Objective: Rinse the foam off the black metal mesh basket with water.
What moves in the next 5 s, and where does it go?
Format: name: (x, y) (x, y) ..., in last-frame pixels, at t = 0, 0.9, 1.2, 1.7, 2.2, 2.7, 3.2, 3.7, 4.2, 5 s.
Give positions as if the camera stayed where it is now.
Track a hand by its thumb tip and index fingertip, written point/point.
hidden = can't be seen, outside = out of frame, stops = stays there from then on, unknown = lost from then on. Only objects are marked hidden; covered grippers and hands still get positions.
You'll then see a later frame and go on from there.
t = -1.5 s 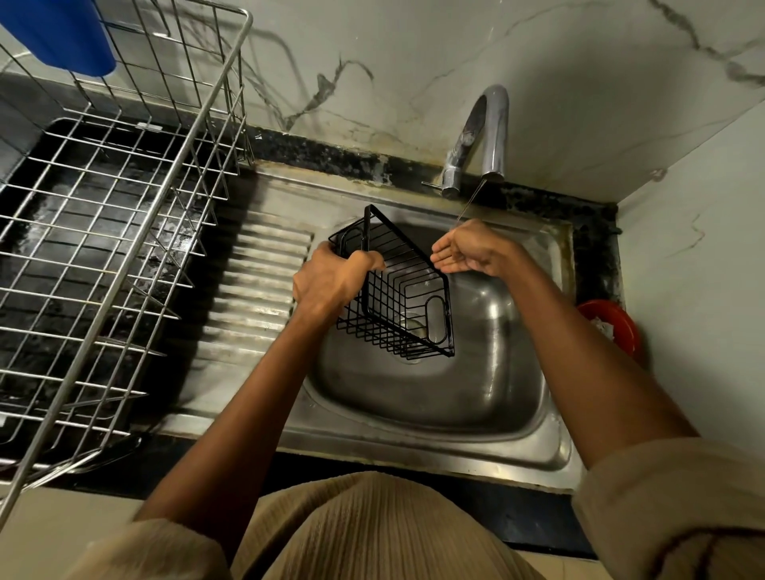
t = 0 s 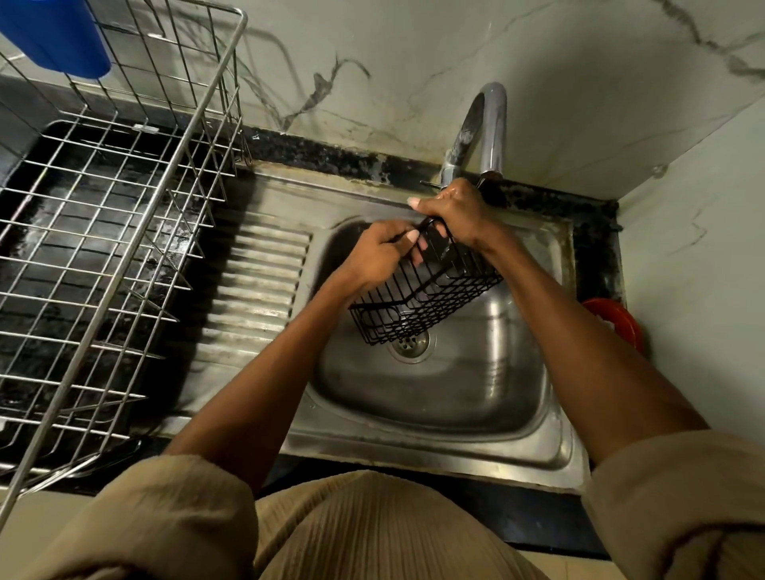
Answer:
black wire mesh basket: (424, 285) (405, 294) (405, 290) (407, 283) (433, 274) (435, 267) (429, 284) (423, 312) (426, 304) (449, 328)
left hand: (411, 235)/(420, 250) (404, 243)/(417, 251) (399, 243)/(412, 250) (424, 270)/(431, 282) (430, 307)/(433, 298) (378, 306)/(380, 300) (361, 293)/(373, 292) (409, 270)/(371, 283) (428, 258)/(383, 255) (442, 265)/(416, 267)
right hand: (410, 200)/(432, 230) (461, 218)/(436, 204) (481, 222)/(450, 223) (422, 211)/(431, 217) (428, 254)/(436, 210) (498, 232)/(485, 209) (487, 255)/(483, 259) (443, 232)/(424, 229) (459, 228)/(431, 219) (451, 249)/(423, 242)

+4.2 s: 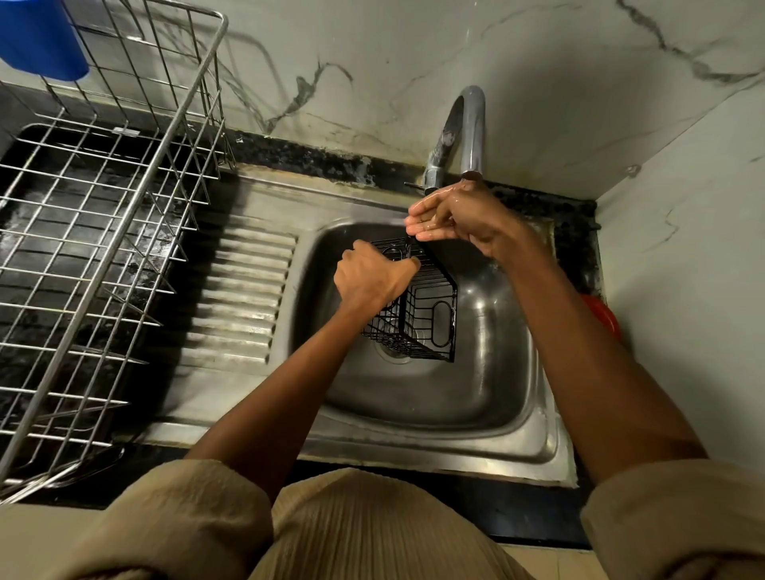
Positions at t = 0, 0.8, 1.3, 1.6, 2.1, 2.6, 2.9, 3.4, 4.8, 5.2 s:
black wire mesh basket: (412, 304) (435, 327) (414, 306) (409, 310) (411, 327) (414, 330) (409, 317) (393, 307) (392, 274) (395, 291)
left hand: (413, 258)/(369, 256) (427, 265)/(402, 267) (406, 284)/(376, 259) (407, 290)/(378, 272) (410, 275)/(380, 285) (414, 279)/(388, 287) (399, 277)/(378, 283) (351, 298)/(359, 289) (357, 254)/(378, 248) (328, 294)/(333, 288)
right hand: (442, 227)/(414, 219) (435, 249)/(407, 242) (470, 243)/(457, 242) (461, 252)/(456, 258) (432, 228)/(409, 218) (440, 233)/(420, 227) (442, 234)/(421, 224) (439, 220)/(435, 225) (407, 262)/(416, 228) (408, 255)/(430, 239)

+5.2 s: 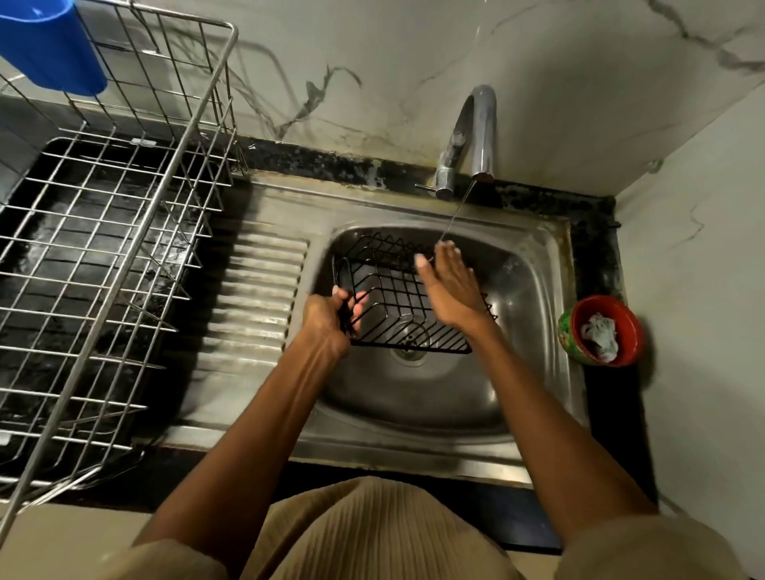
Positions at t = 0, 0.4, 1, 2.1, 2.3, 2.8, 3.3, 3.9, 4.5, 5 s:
black wire mesh basket: (406, 294) (396, 285) (417, 290) (418, 276) (423, 278) (430, 311) (427, 317) (418, 293) (451, 267) (450, 262)
left hand: (340, 298)/(345, 292) (326, 295)/(326, 299) (369, 266)/(370, 315) (386, 308)/(385, 287) (386, 302)/(391, 288) (391, 316)/(396, 297) (390, 319)/(396, 289) (384, 283)/(390, 298) (401, 256)/(424, 277) (409, 265)/(417, 270)
right hand: (419, 258)/(442, 241) (435, 224)/(444, 221) (439, 225)/(437, 242) (468, 206)/(458, 207) (446, 232)/(474, 187) (421, 230)/(420, 220) (419, 222)/(407, 216) (432, 250)/(453, 199) (406, 254)/(427, 217) (409, 247)/(449, 216)

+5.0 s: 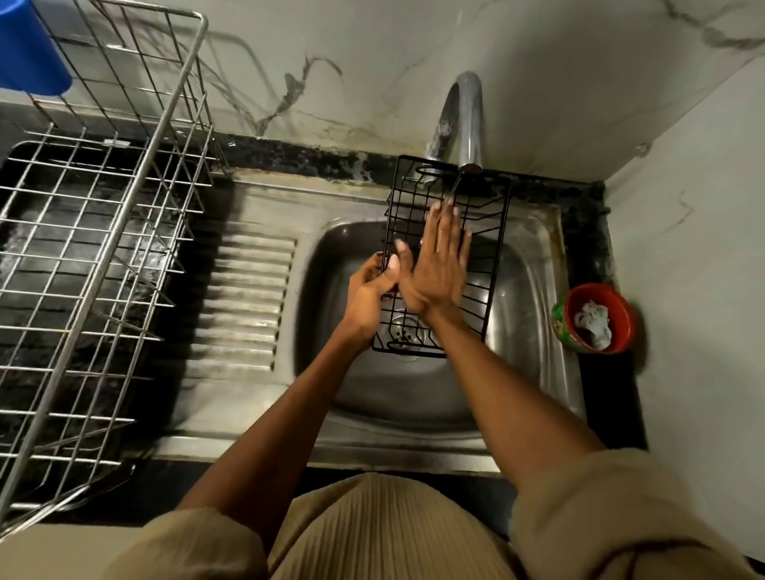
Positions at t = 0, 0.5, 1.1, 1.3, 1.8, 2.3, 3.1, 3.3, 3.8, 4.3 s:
black wire mesh basket: (441, 256) (438, 257) (418, 240) (428, 247) (421, 236) (369, 205) (359, 189) (358, 191) (381, 253) (400, 270)
left hand: (400, 261)/(408, 265) (401, 263)/(400, 260) (375, 254)/(383, 258) (385, 260)/(392, 256) (382, 257)/(384, 249) (367, 254)/(338, 246) (388, 251)/(322, 250) (377, 251)/(333, 248) (367, 260)/(332, 266) (377, 267)/(353, 272)
right hand: (399, 242)/(439, 208) (375, 257)/(409, 220) (404, 317)/(378, 298) (432, 251)/(411, 229) (422, 271)/(400, 286) (376, 318)/(369, 307) (407, 282)/(408, 245) (390, 301)/(387, 294) (427, 211)/(411, 202) (465, 238)/(446, 251)

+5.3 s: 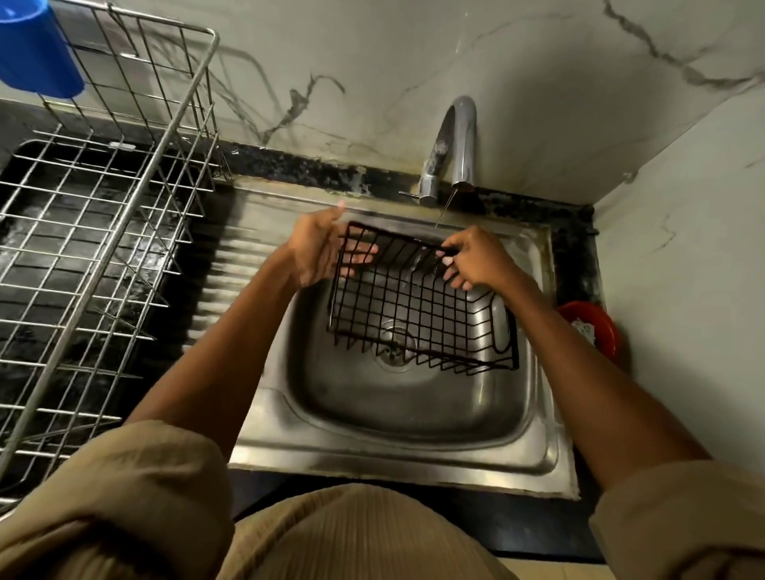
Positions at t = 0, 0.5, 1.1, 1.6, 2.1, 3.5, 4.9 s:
black wire mesh basket: (421, 301) (414, 292) (394, 302) (399, 304) (395, 290) (420, 284) (388, 284)
left hand: (345, 208)/(366, 239) (390, 242)/(384, 243) (396, 251)/(373, 257) (410, 258)/(379, 255) (385, 252)/(365, 234) (377, 240)/(366, 245) (362, 245)/(374, 244)
right hand: (457, 258)/(439, 260) (449, 271)/(440, 272) (428, 227)/(408, 217) (415, 221)/(404, 219) (429, 242)/(421, 246) (408, 235)/(389, 234) (374, 253)/(406, 233)

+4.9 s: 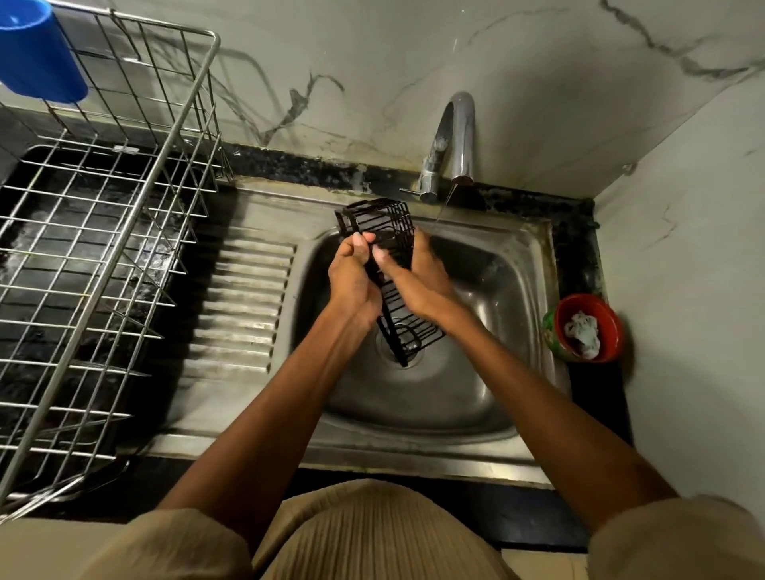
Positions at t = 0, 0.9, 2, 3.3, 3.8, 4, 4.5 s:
black wire mesh basket: (390, 280) (411, 270) (370, 295) (381, 302) (392, 304) stops
left hand: (363, 242)/(375, 241) (365, 216)/(378, 218) (320, 281)/(312, 272) (371, 272)/(343, 258) (417, 257)/(386, 262) (419, 257)/(380, 260) (385, 256)/(360, 268)
right hand: (376, 249)/(407, 229) (435, 250)/(409, 217) (439, 243)/(417, 227) (434, 227)/(405, 230) (446, 230)/(413, 229) (449, 232)/(415, 231) (366, 229)/(350, 223)

